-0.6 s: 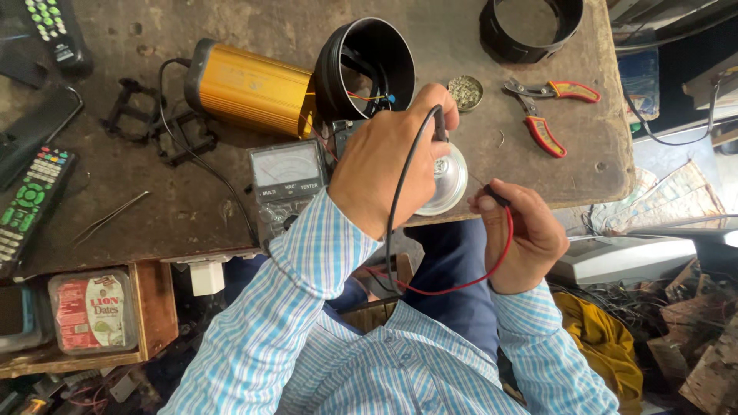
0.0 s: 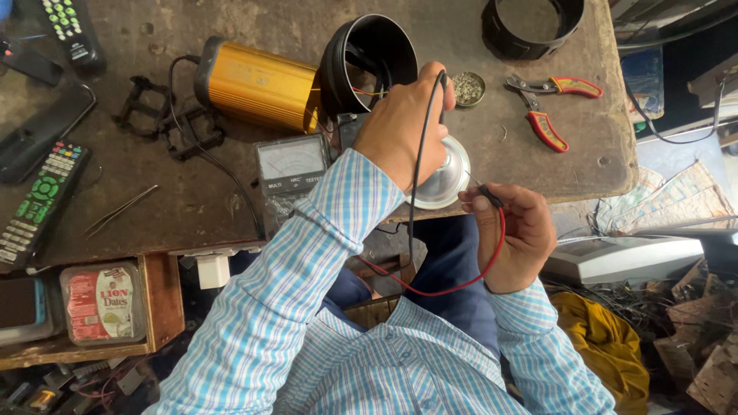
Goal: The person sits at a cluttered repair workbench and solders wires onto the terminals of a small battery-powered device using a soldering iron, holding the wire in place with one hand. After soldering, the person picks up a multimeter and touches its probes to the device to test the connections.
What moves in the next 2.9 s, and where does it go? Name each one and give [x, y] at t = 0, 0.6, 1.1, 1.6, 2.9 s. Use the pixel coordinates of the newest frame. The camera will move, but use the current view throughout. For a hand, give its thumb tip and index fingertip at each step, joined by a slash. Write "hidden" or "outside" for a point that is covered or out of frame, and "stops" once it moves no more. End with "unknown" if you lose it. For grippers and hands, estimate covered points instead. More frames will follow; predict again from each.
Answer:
multimeter probe with red lead: [489, 195] [486, 194] [480, 191] [469, 171] [462, 162]
right hand: [481, 200]/[493, 188] [478, 199]/[486, 182] [468, 194]/[475, 180] [459, 173]/[462, 158] [453, 164]/[456, 150]

